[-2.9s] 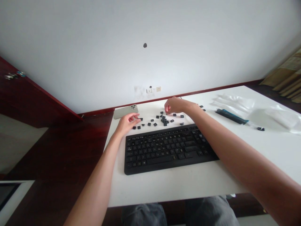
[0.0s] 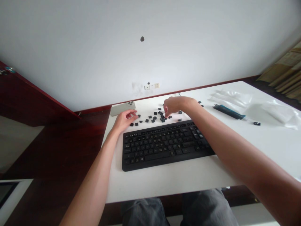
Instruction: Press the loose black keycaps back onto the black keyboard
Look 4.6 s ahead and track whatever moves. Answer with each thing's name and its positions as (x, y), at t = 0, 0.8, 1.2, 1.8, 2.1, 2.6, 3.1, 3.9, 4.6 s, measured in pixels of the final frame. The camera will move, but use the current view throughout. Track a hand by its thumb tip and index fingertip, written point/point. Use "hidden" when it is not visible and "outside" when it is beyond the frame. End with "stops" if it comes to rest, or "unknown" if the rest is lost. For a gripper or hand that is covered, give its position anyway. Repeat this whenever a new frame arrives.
right hand: (166, 118)/(166, 114) (164, 118)/(165, 114) (165, 117)/(165, 114) (165, 118)/(163, 118) (160, 123)/(162, 120) (161, 120)/(159, 121) (159, 123)/(158, 118) (160, 124)/(156, 124) (163, 111)/(161, 110)

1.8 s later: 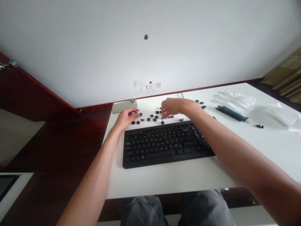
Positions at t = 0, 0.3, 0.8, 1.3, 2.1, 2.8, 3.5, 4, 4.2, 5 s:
black keycap: hidden hidden hidden hidden hidden hidden (181, 104) (179, 101) (176, 104) (187, 95)
left hand: (140, 114)/(139, 111) (140, 114)/(139, 111) (140, 114)/(139, 111) (140, 114)/(139, 111) (140, 114)/(140, 111) (139, 112)/(139, 111) (138, 109)/(137, 110) stops
right hand: (167, 117)/(165, 117) (161, 123)/(164, 119) (163, 119)/(160, 120) (160, 122)/(159, 117) (162, 123)/(158, 123) (165, 110)/(163, 109) (183, 108)/(182, 108) (176, 105)/(174, 106) (175, 110)/(173, 110) (183, 99)/(181, 100)

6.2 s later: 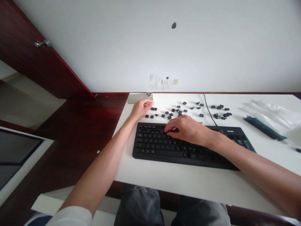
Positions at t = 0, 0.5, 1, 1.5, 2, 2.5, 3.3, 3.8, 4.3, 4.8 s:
black keycap: (202, 105) (202, 105) (202, 105) (202, 105) (202, 103) (185, 108) (162, 127) (162, 128) hidden hidden
right hand: (170, 133)/(165, 134) (170, 132)/(168, 138) (173, 133)/(169, 139) (209, 99)/(203, 100) (203, 104)/(200, 105) (188, 107)/(184, 108) (164, 127)/(161, 130) (166, 129)/(164, 133) (168, 130)/(167, 134) (190, 113)/(183, 115)

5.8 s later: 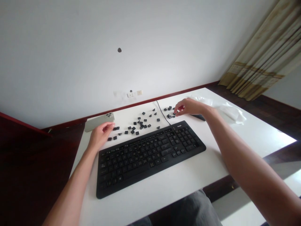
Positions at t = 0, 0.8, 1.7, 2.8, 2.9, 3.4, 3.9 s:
right hand: (176, 115)/(176, 114) (175, 118)/(175, 118) (179, 112)/(178, 112) (160, 112)/(156, 114) (161, 111)/(156, 113) (160, 111)/(154, 111) (159, 114)/(156, 115)

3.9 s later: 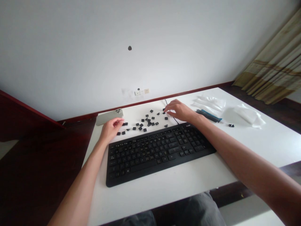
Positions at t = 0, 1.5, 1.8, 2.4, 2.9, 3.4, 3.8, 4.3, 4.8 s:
black keycap: (158, 114) (158, 114) (158, 114) (158, 114) (159, 115) (168, 108) (161, 111) (151, 111) (128, 140)
right hand: (167, 112)/(164, 113) (169, 113)/(168, 114) (170, 110)/(168, 112) (159, 113)/(158, 115) (160, 115)/(159, 117) (169, 111)/(167, 111) (161, 113)/(160, 114) (156, 114)/(152, 114) (131, 143)/(125, 143)

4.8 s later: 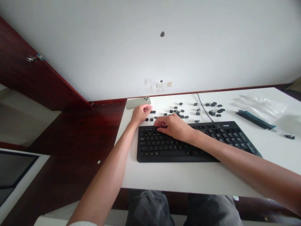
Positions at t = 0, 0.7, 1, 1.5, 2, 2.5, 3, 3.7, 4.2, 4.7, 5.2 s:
black keycap: (195, 104) (195, 104) (195, 104) (195, 104) (195, 104) (196, 104) (195, 106) (175, 121) (179, 118) stops
left hand: (151, 109)/(152, 109) (152, 109)/(152, 109) (152, 109)/(152, 109) (152, 109)/(152, 109) (151, 109)/(152, 109) (151, 109)/(152, 109) (151, 109)/(152, 109) (151, 109)/(152, 109) (174, 117)/(177, 115) (178, 120)/(179, 118) (172, 113)/(172, 115)
right hand: (160, 129)/(155, 128) (161, 129)/(158, 131) (160, 129)/(158, 131) (162, 133)/(162, 136) (164, 129)/(160, 131) (196, 103)/(196, 101) (196, 106)/(194, 107) (178, 129)/(172, 121) (181, 122)/(178, 118) (186, 119)/(183, 118) (182, 120)/(181, 117)

